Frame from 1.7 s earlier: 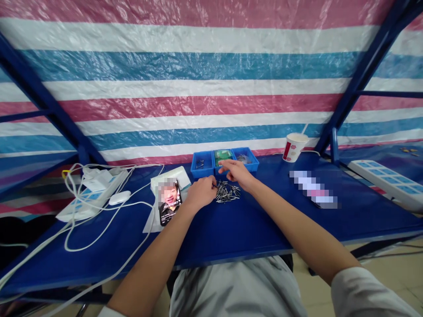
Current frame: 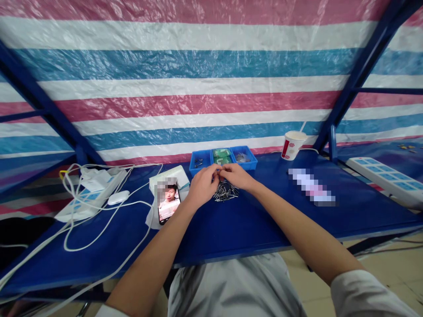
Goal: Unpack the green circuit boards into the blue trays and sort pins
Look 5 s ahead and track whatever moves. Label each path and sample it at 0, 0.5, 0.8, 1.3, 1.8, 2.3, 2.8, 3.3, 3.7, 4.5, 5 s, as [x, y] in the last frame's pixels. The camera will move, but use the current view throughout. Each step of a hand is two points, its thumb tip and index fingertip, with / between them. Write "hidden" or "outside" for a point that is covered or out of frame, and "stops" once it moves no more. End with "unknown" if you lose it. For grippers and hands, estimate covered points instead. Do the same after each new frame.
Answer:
small silver metal pin: [219, 170] [221, 171] [221, 170] [229, 152] [231, 154] [208, 160] hidden hidden hidden hidden hidden
left hand: [216, 177]/[222, 171] [205, 168]/[195, 159] [204, 171]/[194, 165] [217, 177]/[215, 172] [225, 186]/[225, 181] [222, 187]/[221, 180] [220, 186]/[220, 184] [215, 185]/[218, 187] [216, 185]/[219, 187] stops
right hand: [220, 174]/[220, 179] [225, 167]/[226, 172] [224, 166]/[225, 171] [232, 154]/[232, 153] [235, 151]/[233, 154] [214, 158]/[216, 164] [224, 173]/[221, 174] [221, 182]/[218, 184] [221, 181]/[219, 185] [223, 178]/[220, 183] [225, 182]/[221, 183]

